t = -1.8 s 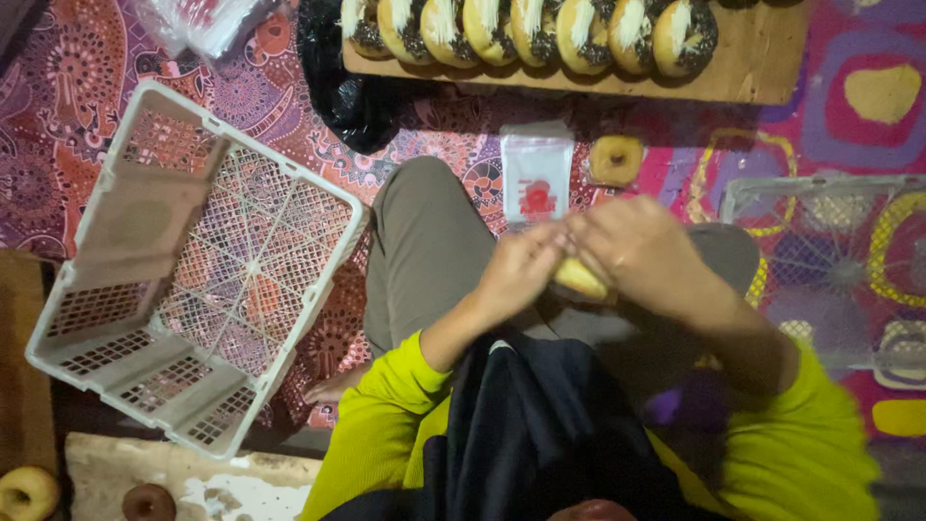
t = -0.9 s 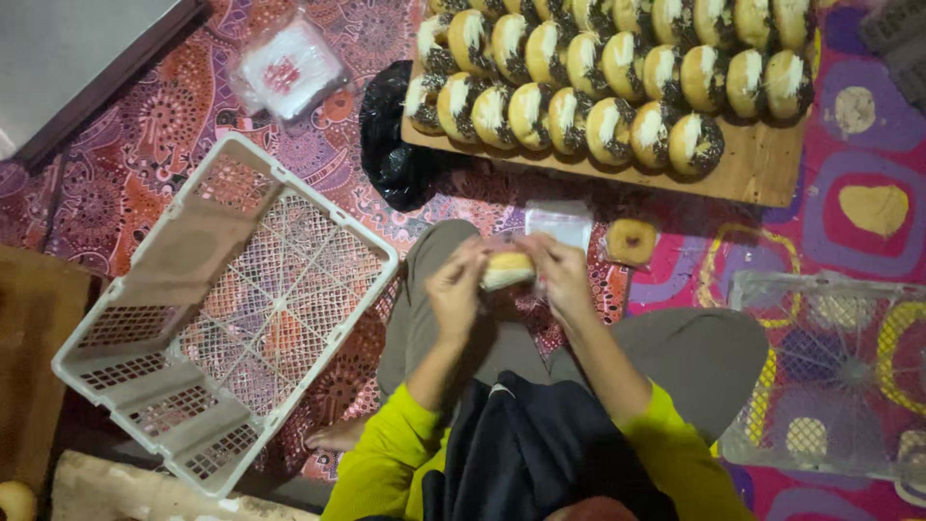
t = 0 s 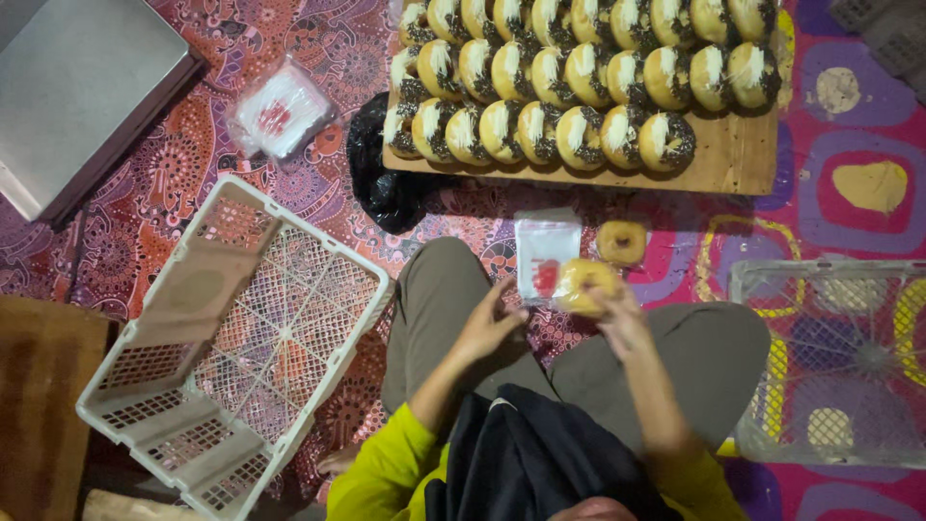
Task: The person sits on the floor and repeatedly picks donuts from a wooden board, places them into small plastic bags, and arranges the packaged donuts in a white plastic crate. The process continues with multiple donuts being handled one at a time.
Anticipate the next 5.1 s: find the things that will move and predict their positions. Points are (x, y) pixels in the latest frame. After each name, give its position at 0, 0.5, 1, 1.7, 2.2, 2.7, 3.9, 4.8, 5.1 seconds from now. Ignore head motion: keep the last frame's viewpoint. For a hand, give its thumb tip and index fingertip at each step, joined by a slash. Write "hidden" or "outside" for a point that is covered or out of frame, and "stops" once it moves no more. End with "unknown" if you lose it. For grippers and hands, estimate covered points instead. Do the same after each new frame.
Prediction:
wrapped donut: (586, 287) (690, 254) (628, 246) (628, 246) (628, 246) (628, 246) (628, 246) (628, 246) (534, 263)
cream and sprinkle donut: (667, 142) (667, 142) (667, 142) (667, 142) (683, 183) (591, 242) hidden (494, 324) (628, 249)
clear bag with red logo: hidden hidden (546, 281) (503, 235) (529, 241) (554, 234) hidden (495, 325) (628, 251)
left hand: (522, 311)/(512, 279) (529, 270)/(519, 255) (527, 304)/(527, 256) (497, 220)/(528, 218) (500, 225)/(531, 223) (521, 235)/(552, 227) (578, 390)/(586, 386) (466, 330)/(466, 327) (612, 247)/(609, 250)
right hand: (595, 290)/(602, 271) (695, 266)/(698, 259) (557, 276)/(553, 256) (632, 204)/(650, 187) (663, 213)/(752, 196) (575, 284)/(672, 238) (622, 369)/(607, 336) (520, 323)/(526, 307) (643, 249)/(649, 241)

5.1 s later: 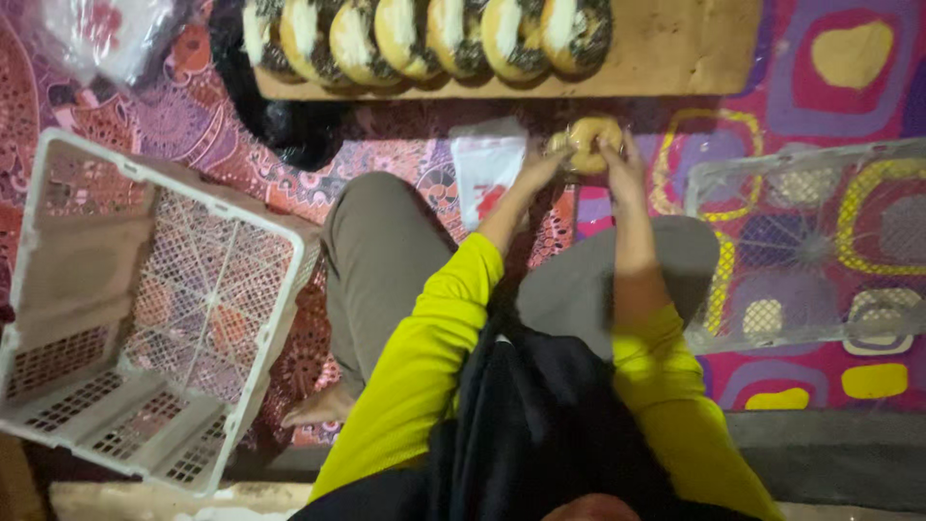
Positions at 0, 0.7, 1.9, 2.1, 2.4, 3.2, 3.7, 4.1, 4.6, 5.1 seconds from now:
wrapped donut: hidden (185, 307) (283, 207) stops
wrapped donut: (472, 192) (139, 308) (256, 206) stops
cream and sprinkle donut: (590, 143) (136, 302) (232, 207) stops
cream and sprinkle donut: (576, 32) (576, 32) (576, 32) (576, 32) (576, 32) (601, 50) (552, 193) (463, 196) (484, 311) (409, 284)
clear bag with red logo: (590, 143) (135, 303) hidden hidden hidden hidden hidden hidden hidden hidden
clear bag with red logo: hidden hidden (475, 190) (477, 183) (475, 185) (388, 195) (451, 170) (461, 185) (489, 284) (421, 260)
left hand: (572, 140)/(569, 140) (207, 320)/(69, 305) (470, 199)/(433, 156) (464, 226)/(449, 157) (457, 209)/(427, 145) (367, 175)/(392, 165) (422, 153)/(451, 141) (456, 186)/(463, 176) (457, 250)/(479, 239) (475, 394)/(495, 389)
right hand: (608, 143)/(615, 128) (346, 300)/(324, 293) (506, 176)/(513, 159) (470, 191)/(469, 173) (460, 199)/(466, 203) (580, 103)/(665, 26) (542, 212)/(670, 156) (475, 245)/(573, 175) (507, 258)/(495, 233) (506, 335)/(513, 304)

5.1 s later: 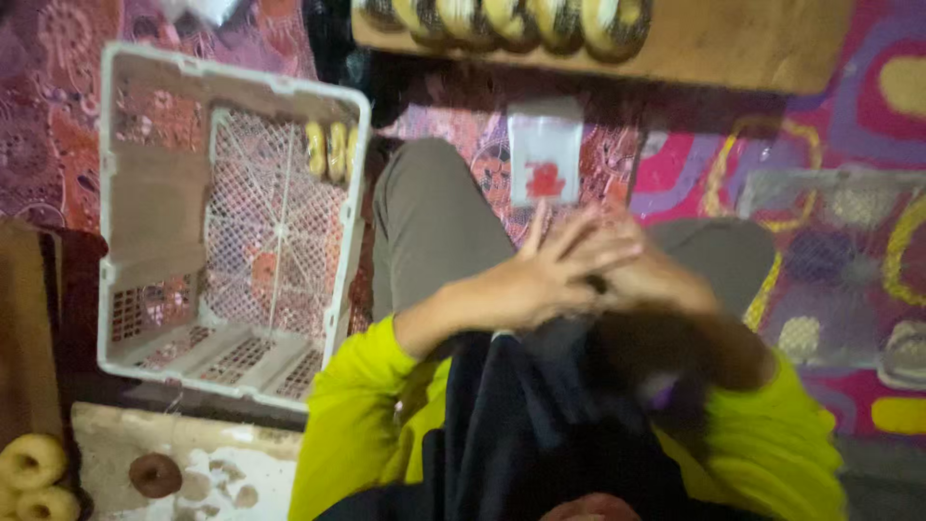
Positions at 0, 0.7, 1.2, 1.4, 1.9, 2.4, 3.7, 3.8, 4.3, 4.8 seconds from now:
cream and sprinkle donut: (520, 192) (423, 146) (493, 181) (615, 138) (634, 124) stops
cream and sprinkle donut: (615, 20) (615, 20) (615, 20) (615, 20) (615, 20) outside (571, 162) (588, 183) (578, 282) (597, 272)
clear bag with red logo: (519, 184) (434, 149) (497, 186) (617, 144) (624, 128) hidden hidden hidden hidden hidden
clear bag with red logo: hidden hidden hidden hidden (538, 156) (468, 119) (569, 154) (582, 181) (573, 277) (596, 273)
left hand: (565, 309)/(585, 307) (399, 183)/(396, 177) (461, 214)/(461, 194) (521, 201)/(500, 153) (513, 175)/(512, 124) (445, 110)/(478, 105) (549, 151)/(565, 146) (583, 189)/(533, 124) (567, 254)/(577, 247) (570, 282)/(593, 267)
right hand: (604, 252)/(608, 228) (478, 159)/(473, 151) (518, 189)/(526, 167) (606, 141)/(628, 124) (530, 173)/(535, 169) (574, 35)/outside (593, 181)/(615, 143) (610, 174)/(603, 158) (665, 214)/(674, 207) (662, 217)/(664, 194)

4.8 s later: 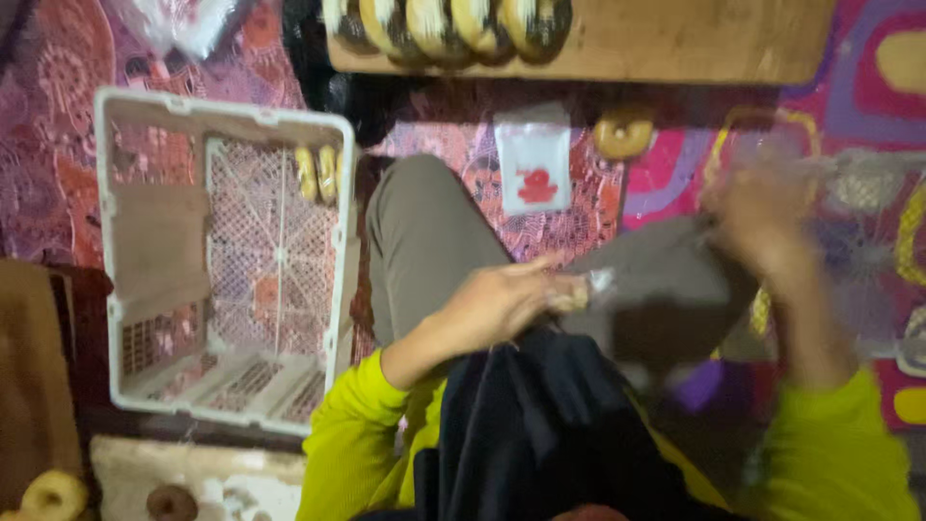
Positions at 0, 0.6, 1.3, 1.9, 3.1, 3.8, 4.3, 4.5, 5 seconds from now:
cream and sprinkle donut: (569, 294) (451, 188) (627, 129) stops
cream and sprinkle donut: (535, 22) (535, 22) (535, 22) (535, 22) (557, 30) (553, 155) (586, 205) (596, 253) (583, 311)
clear bag with red logo: (576, 291) (449, 188) (627, 127) (628, 119) hidden hidden hidden hidden hidden
clear bag with red logo: hidden hidden hidden (534, 163) (411, 176) (526, 124) (581, 196) (591, 234) (582, 305)
left hand: (552, 300)/(574, 283) (430, 231)/(424, 224) (528, 197)/(500, 150) (514, 167)/(495, 109) (388, 163)/(426, 152) (521, 146)/(535, 139) (585, 215)/(555, 160) (575, 198)/(600, 196) (568, 277)/(576, 265)
right hand: (644, 228)/(644, 204) (492, 203)/(488, 202) (630, 127)/(647, 117) (518, 173)/(527, 167) (568, 76)/outside (541, 191)/(653, 101) (612, 167)/(605, 158) (612, 225)/(604, 192) (599, 292)/(597, 264)

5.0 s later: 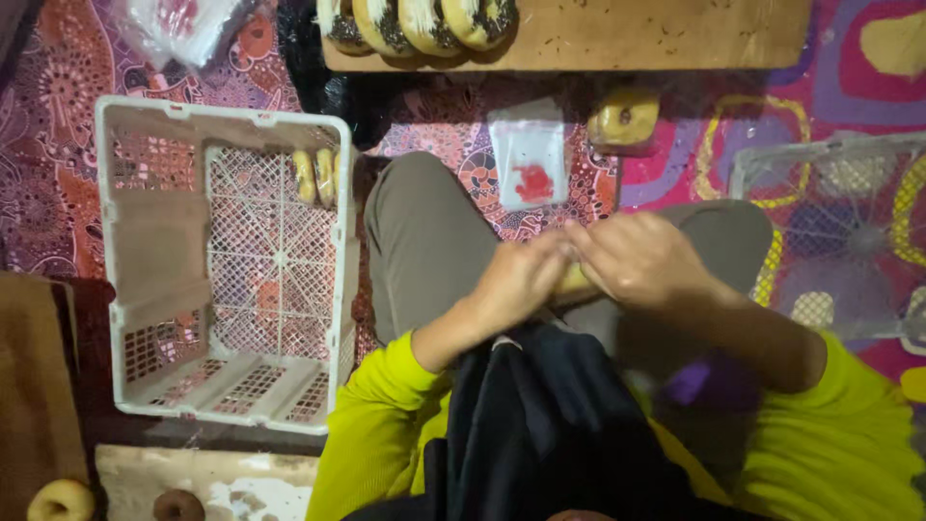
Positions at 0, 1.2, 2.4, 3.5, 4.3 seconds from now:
cream and sprinkle donut: (625, 119) (625, 119) (256, 129) stops
cream and sprinkle donut: (576, 281) (521, 205) hidden (233, 133) (233, 133)
clear bag with red logo: (576, 278) (522, 205) hidden hidden hidden
clear bag with red logo: hidden hidden (499, 142) (533, 160) (502, 157)
left hand: (561, 250)/(570, 239) (500, 208)/(500, 198) (287, 124)/(217, 108) (527, 188)/(529, 122) (465, 132)/(450, 125)
right hand: (592, 263)/(590, 234) (546, 200)/(545, 188) (518, 215)/(527, 171) (545, 142)/(546, 124) (519, 217)/(514, 205)

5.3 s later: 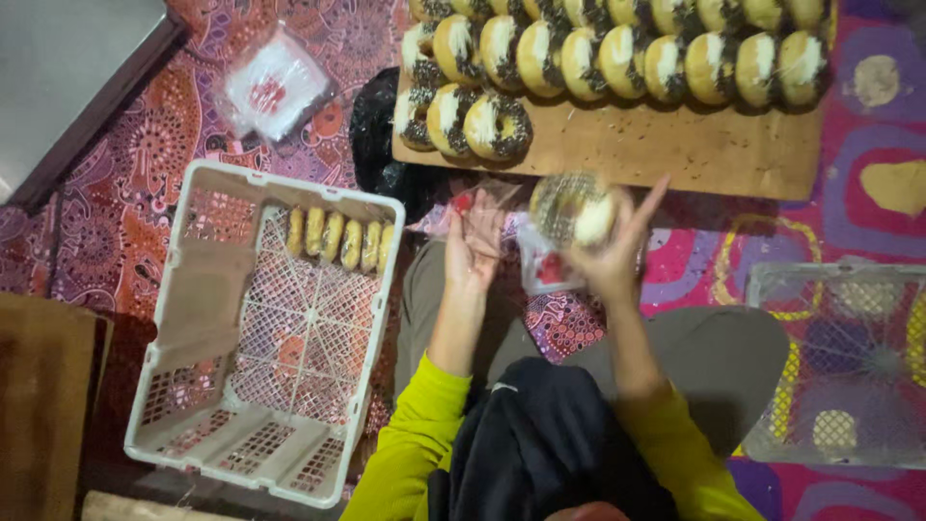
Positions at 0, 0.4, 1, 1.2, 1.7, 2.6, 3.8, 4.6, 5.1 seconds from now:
cream and sprinkle donut: (573, 213) (567, 238) (575, 291) (574, 321) (576, 370) (499, 314) (629, 226) stops
cream and sprinkle donut: (498, 127) (498, 127) (498, 127) (498, 127) (498, 127) (498, 127) (498, 127) (537, 144) (544, 259)
clear bag with red logo: (476, 214) (548, 217) (574, 285) (572, 307) (576, 362) (499, 314) (629, 226) stops
clear bag with red logo: hidden hidden (558, 258) (558, 258) (558, 258) (558, 258) (501, 240) (443, 213) (523, 245)
left hand: (453, 208)/(478, 192) (539, 215)/(545, 207) (538, 254)/(543, 240) (556, 281)/(572, 282) (583, 366)/(607, 353) (470, 336)/(469, 321) (490, 229)/(510, 227) (423, 220)/(439, 202) (489, 233)/(489, 217)
right hand: (562, 229)/(665, 174) (554, 265)/(658, 194) (587, 257)/(581, 253) (588, 303)/(583, 285) (575, 366)/(559, 334) (523, 326)/(523, 305) (514, 312)/(506, 265) (519, 177)/(603, 143) (538, 294)/(635, 238)

